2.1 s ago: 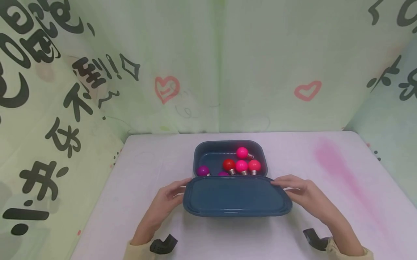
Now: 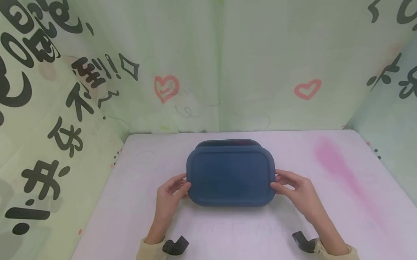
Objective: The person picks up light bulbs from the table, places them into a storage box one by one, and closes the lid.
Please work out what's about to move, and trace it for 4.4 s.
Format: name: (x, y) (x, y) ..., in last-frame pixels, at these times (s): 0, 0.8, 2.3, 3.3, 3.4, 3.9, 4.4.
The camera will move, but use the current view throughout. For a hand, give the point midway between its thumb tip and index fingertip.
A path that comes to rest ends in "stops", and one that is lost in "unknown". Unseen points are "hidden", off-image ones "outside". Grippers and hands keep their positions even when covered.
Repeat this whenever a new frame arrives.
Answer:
dark blue box lid: (231, 176) (231, 180) (230, 165) (229, 161) stops
left hand: (196, 179) (199, 181) (200, 167) (200, 161) stops
right hand: (276, 176) (273, 176) (269, 163) (268, 156) stops

